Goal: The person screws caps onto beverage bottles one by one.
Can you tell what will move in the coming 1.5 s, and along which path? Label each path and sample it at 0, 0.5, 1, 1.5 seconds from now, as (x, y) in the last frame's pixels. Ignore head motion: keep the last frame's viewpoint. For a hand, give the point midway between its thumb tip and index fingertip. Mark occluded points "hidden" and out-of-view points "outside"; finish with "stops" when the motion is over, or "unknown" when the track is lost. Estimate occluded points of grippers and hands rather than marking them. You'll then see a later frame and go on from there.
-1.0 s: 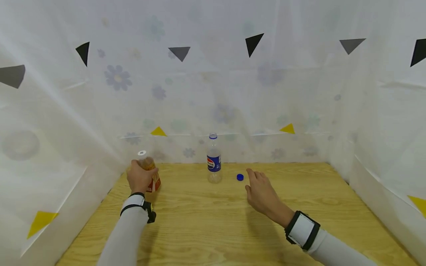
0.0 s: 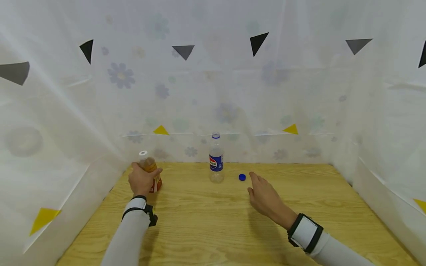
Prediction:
left hand: (152, 167) (149, 162) (154, 131) (207, 133)

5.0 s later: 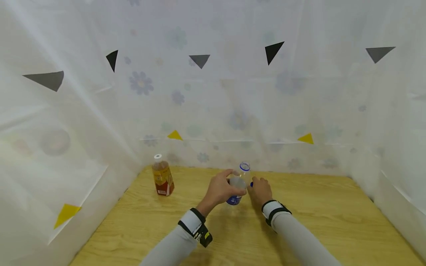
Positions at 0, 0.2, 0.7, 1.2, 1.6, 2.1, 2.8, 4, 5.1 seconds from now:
blue bottle cap: (252, 184) (252, 184) (254, 173) (259, 174) (259, 181) (259, 189) (249, 160) (247, 165) (248, 164)
right hand: (253, 183) (255, 186) (258, 174) (258, 176) (257, 198) (258, 192) (248, 160) (249, 165) (246, 166)

